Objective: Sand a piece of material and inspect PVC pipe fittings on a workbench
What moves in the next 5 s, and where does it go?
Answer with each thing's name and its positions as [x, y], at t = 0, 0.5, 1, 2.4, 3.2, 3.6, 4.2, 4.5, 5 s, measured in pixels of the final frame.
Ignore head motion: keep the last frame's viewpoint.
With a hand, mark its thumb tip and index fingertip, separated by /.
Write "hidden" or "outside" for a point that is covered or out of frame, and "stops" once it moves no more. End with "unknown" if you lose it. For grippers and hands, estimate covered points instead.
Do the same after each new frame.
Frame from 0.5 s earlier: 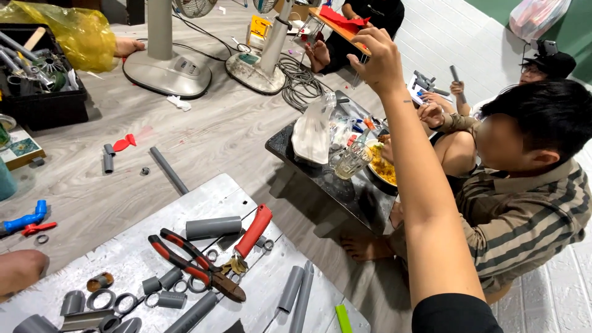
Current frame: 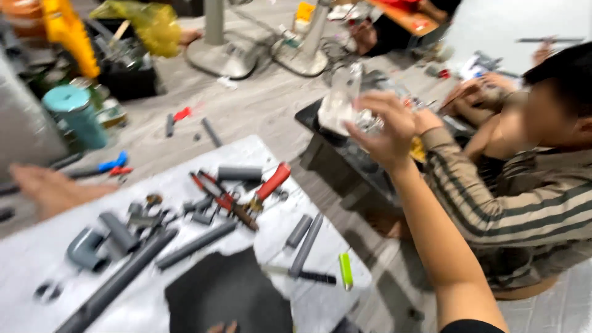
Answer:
left hand: outside/[231, 322] outside outside outside outside outside outside outside outside
right hand: [339, 120]/[352, 109] outside outside outside [277, 322]/[280, 324] [245, 316]/[247, 318] [248, 299]/[242, 305] [261, 286]/[251, 278] [282, 154]/[293, 116]

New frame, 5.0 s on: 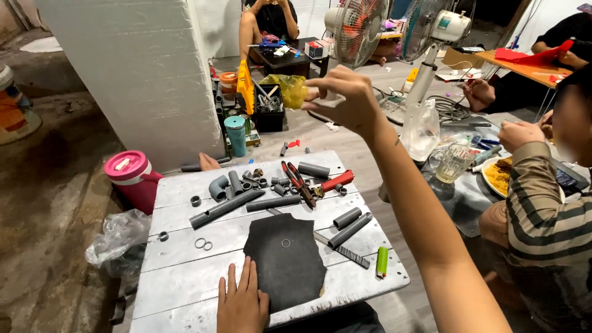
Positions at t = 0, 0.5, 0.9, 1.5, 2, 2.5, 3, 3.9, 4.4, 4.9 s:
thin gray PVC ring: [286, 243] [286, 243] [286, 243] [286, 243] [286, 243] [286, 243] [286, 243] [287, 247] [288, 249] [296, 258]
left hand: [260, 293]/[253, 263] [263, 292]/[254, 263] [263, 292]/[255, 264] [263, 292]/[254, 264] [263, 292]/[254, 264] [263, 293]/[254, 264] [263, 291]/[254, 263] [262, 292]/[255, 263] [271, 272]/[269, 258] [277, 269]/[275, 260]
right hand: [303, 107]/[306, 86] [292, 91]/[296, 73] [293, 86]/[297, 69] [293, 88]/[297, 69] [292, 85]/[297, 69] [294, 84]/[299, 68] [297, 108]/[299, 95] [289, 250]/[289, 243] [289, 251]/[292, 242] [296, 261]/[301, 253]

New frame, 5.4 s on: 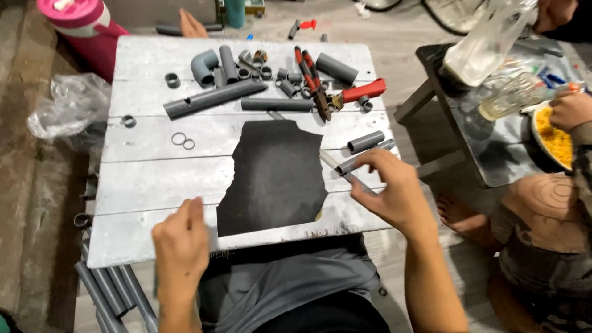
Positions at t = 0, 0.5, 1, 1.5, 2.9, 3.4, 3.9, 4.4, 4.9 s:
thin gray PVC ring: [352, 177] [366, 181] hidden hidden hidden hidden hidden hidden hidden
left hand: [197, 207]/[204, 213] [45, 296]/[66, 277] [18, 310]/[88, 275] [167, 238]/[143, 213] [275, 226]/[258, 199] stops
right hand: [355, 180]/[354, 168] [370, 187]/[369, 179] [291, 199]/[293, 180] [318, 145]/[239, 147] [278, 187]/[273, 181] [272, 182]/[269, 178] [274, 179]/[272, 176] [292, 196]/[283, 182] [284, 203]/[273, 184]

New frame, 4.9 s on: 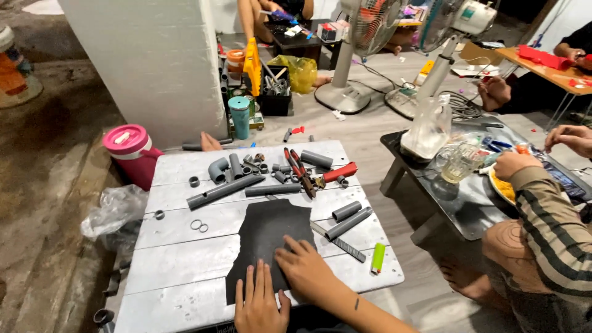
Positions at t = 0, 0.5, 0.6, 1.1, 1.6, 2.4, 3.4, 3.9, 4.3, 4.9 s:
thin gray PVC ring: hidden hidden hidden hidden hidden [268, 256] [268, 256] [268, 256] [269, 262] [282, 228]
right hand: [287, 271]/[277, 255] [284, 269]/[288, 270] [272, 259]/[277, 260] [273, 264]/[278, 264] [280, 268]/[285, 267] [282, 192]/[276, 182] [335, 92]/[333, 77] [300, 181]/[292, 164] [278, 265]/[271, 262] [306, 258]/[295, 254]

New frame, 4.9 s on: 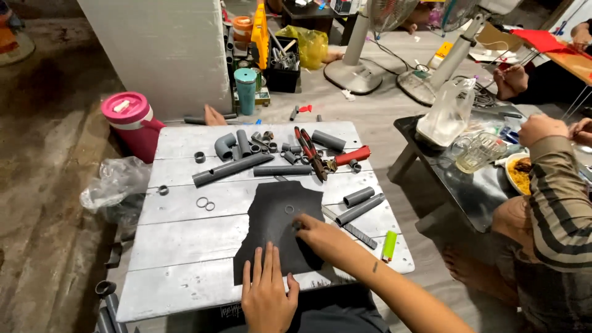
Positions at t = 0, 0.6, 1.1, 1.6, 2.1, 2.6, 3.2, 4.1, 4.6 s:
right hand: [312, 241]/[301, 236] [302, 217]/[293, 217] [303, 221]/[297, 223] [306, 229]/[302, 234] [309, 248]/[306, 251] [296, 256]/[299, 255] [302, 235]/[296, 241] [360, 79]/[370, 49] [343, 127]/[345, 106]

